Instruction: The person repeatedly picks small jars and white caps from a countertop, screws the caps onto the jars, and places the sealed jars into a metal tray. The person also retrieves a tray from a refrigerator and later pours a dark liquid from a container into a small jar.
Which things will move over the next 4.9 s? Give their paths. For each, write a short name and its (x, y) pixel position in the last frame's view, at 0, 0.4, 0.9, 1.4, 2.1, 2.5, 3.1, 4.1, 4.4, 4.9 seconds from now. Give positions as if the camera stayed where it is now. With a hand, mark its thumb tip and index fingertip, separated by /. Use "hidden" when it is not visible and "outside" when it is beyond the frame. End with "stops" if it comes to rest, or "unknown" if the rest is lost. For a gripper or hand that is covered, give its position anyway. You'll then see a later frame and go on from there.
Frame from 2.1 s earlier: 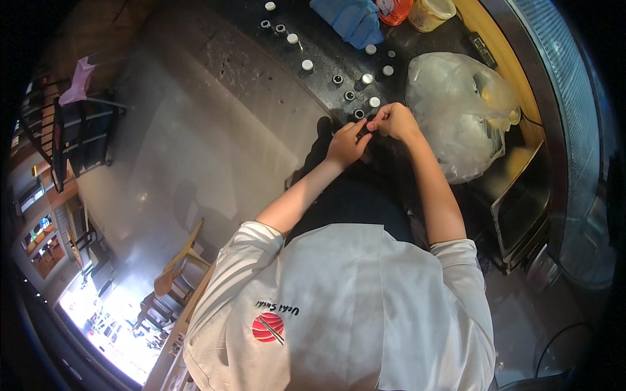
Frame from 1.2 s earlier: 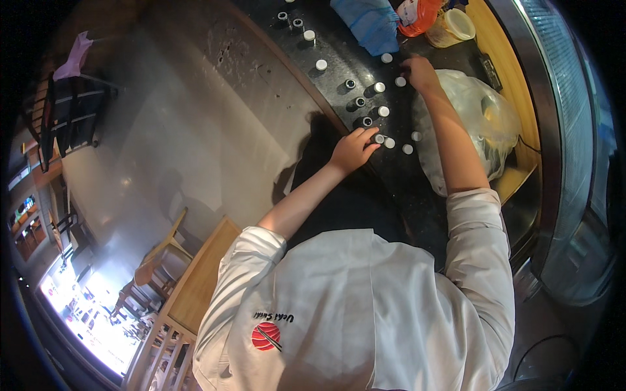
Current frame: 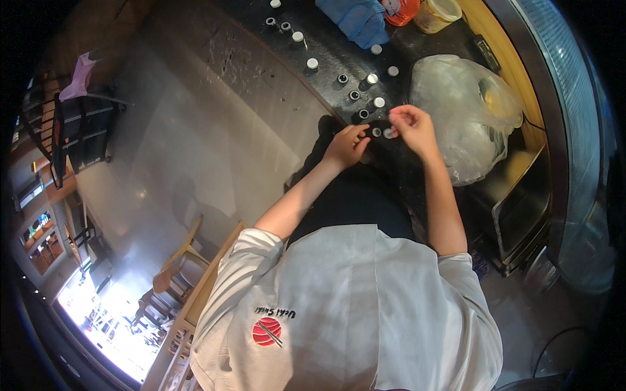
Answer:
translucent plastic bag: (462, 117) (462, 117) (462, 117) (462, 117) (458, 121) (458, 116) (460, 117) (450, 106) (450, 109) (450, 115)
white screw cap: hidden hidden hidden hidden hidden hidden hidden (450, 129) (442, 144) (350, 74)
left hand: (367, 140)/(366, 128) (361, 122)/(359, 106) (356, 123)/(360, 110) (361, 124)/(358, 110) (405, 149)/(414, 142) (445, 136)/(448, 126) (432, 132)/(440, 106) (450, 124)/(454, 128) (439, 135)/(448, 141) (352, 79)/(351, 71)
right hand: (390, 116)/(390, 113) (362, 115)/(368, 114) (359, 117)/(370, 118) (472, 113)/(470, 111) (462, 174)/(460, 172) (475, 152)/(490, 151) (476, 123)/(486, 118) (437, 119)/(437, 117) (441, 123)/(440, 118) (468, 130)/(461, 118)

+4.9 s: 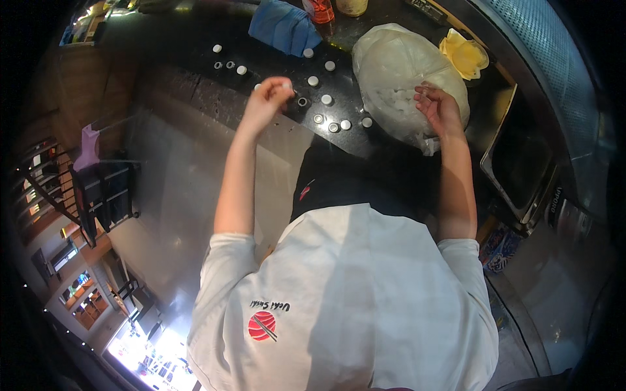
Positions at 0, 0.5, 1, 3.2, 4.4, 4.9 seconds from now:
small dark jar: (334, 128) (334, 128) (334, 128) (334, 128) (327, 134) (319, 154)
small dark jar: (302, 102) (302, 102) (302, 102) (299, 117) (300, 111) (300, 111)
white screw cap: (287, 86) (291, 73) (294, 62) stops
white screw cap: hidden hidden (409, 110) (367, 144) (378, 143) (350, 146)
left hand: (289, 90)/(289, 83) (298, 62)/(291, 52) (276, 82)/(275, 78) (314, 115)/(305, 105) (340, 137)/(334, 123) (337, 154)/(334, 140)
right hand: (430, 91)/(420, 82) (402, 97)/(406, 93) (409, 113)/(411, 114) (307, 108)/(320, 99) (379, 143)/(380, 133) (356, 152)/(353, 137)

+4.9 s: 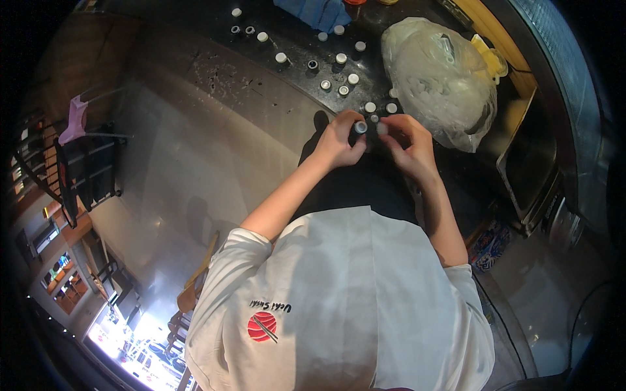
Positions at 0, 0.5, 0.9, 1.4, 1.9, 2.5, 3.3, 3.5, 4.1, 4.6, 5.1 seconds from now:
small dark jar: (358, 130) (377, 133) (385, 134) (386, 139) hidden hidden (370, 70) (363, 64) stops
white screw cap: (322, 36) (322, 36) (322, 36) (322, 36) (322, 36) (322, 36) (322, 36) (322, 36) (336, 61) (349, 87) hidden
white screw cap: (382, 128) (385, 132) (393, 132) (391, 139) (383, 134) hidden hidden (365, 63) stops
left hand: (361, 135)/(361, 120) (386, 139)/(389, 122) (397, 141)/(398, 127) (397, 147)/(400, 135) (389, 147)/(387, 137) (346, 127)/(344, 120) (302, 91)/(300, 77) (312, 86)/(308, 70) (310, 100)/(310, 95) (313, 113)/(314, 111) (316, 123)/(316, 122)
right hand: (385, 136)/(385, 120) (395, 139)/(384, 125) (412, 137)/(393, 124) (391, 146)/(396, 134) (380, 146)/(382, 127) (346, 125)/(353, 127) (370, 74)/(375, 72) (361, 68)/(367, 65) (328, 43)/(327, 42) (352, 90)/(343, 81) (348, 99)/(341, 92)

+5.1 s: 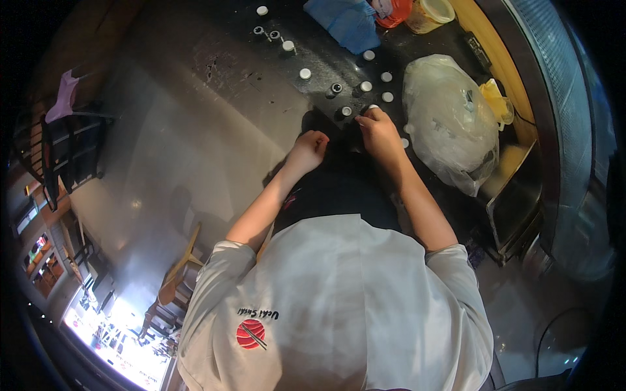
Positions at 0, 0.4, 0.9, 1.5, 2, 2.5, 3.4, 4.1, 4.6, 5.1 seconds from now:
small dark jar: (361, 123) (358, 124) (363, 164) (375, 172) (364, 169) (365, 163) (357, 130) (367, 124) stops
white screw cap: hidden hidden hidden hidden (378, 176) (375, 166) (362, 127) (369, 122) stops
white screw cap: hidden hidden hidden hidden hidden hidden hidden (402, 168) (404, 156) (409, 157)
left hand: (325, 142)/(325, 140) (335, 144)/(336, 144) (365, 137)/(368, 150) (387, 144)/(390, 159) (372, 147)/(374, 162) (367, 142)/(368, 159) (365, 134)/(363, 122) (340, 135)/(340, 120) (327, 115)/(324, 106) (319, 153)/(320, 150)
right hand: (363, 126)/(357, 118) (360, 128)/(356, 121) (375, 173)/(370, 161) (386, 176)/(390, 163) (373, 182)/(380, 170) (370, 165)/(374, 161) (440, 126)/(435, 120) (401, 173)/(401, 158) (401, 158)/(405, 144) (406, 161)/(412, 146)

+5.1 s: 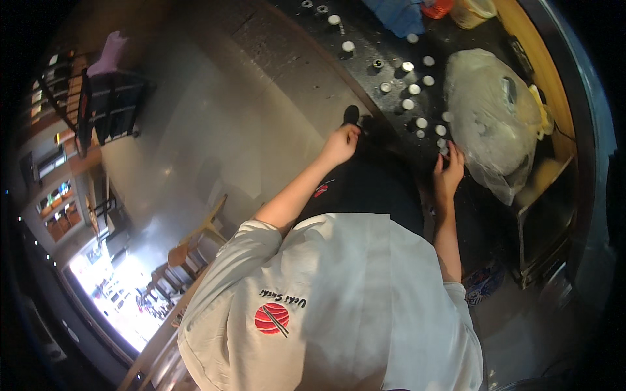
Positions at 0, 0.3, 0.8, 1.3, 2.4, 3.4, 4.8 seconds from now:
small translucent cap: hidden hidden hidden hidden hidden (94, 107) (189, 106)
left hand: (354, 133)/(355, 131) (321, 158)/(322, 156) (233, 152)/(236, 150) (212, 144)/(215, 145) (185, 133)/(187, 140) (97, 103)/(111, 100) (185, 116)/(189, 124)
right hand: (441, 155)/(449, 140) (441, 160)/(452, 146) (314, 96)/(313, 90) (252, 47)/(254, 45) (267, 44)/(269, 45) (86, 114)/(84, 111) (212, 151)/(210, 142)

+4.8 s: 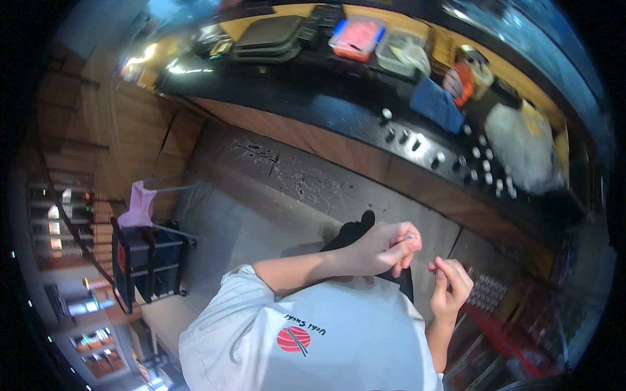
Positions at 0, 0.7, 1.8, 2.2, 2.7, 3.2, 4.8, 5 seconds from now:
small translucent cap: (411, 237) hidden hidden hidden hidden hidden (195, 81) (201, 97)
left hand: (415, 245)/(413, 253) (294, 136)/(309, 136) (157, 118)/(159, 119) (171, 79)/(171, 81) (213, 44)/(214, 44) (215, 43)/(218, 43) (193, 79)/(197, 82) (200, 94)/(202, 98)
right hand: (438, 267)/(436, 260) (359, 88)/(349, 86) (215, 57)/(220, 54) (220, 37)/(226, 34) (216, 35)/(222, 31) (214, 36)/(220, 32) (211, 151)/(213, 153) (214, 166)/(217, 166)

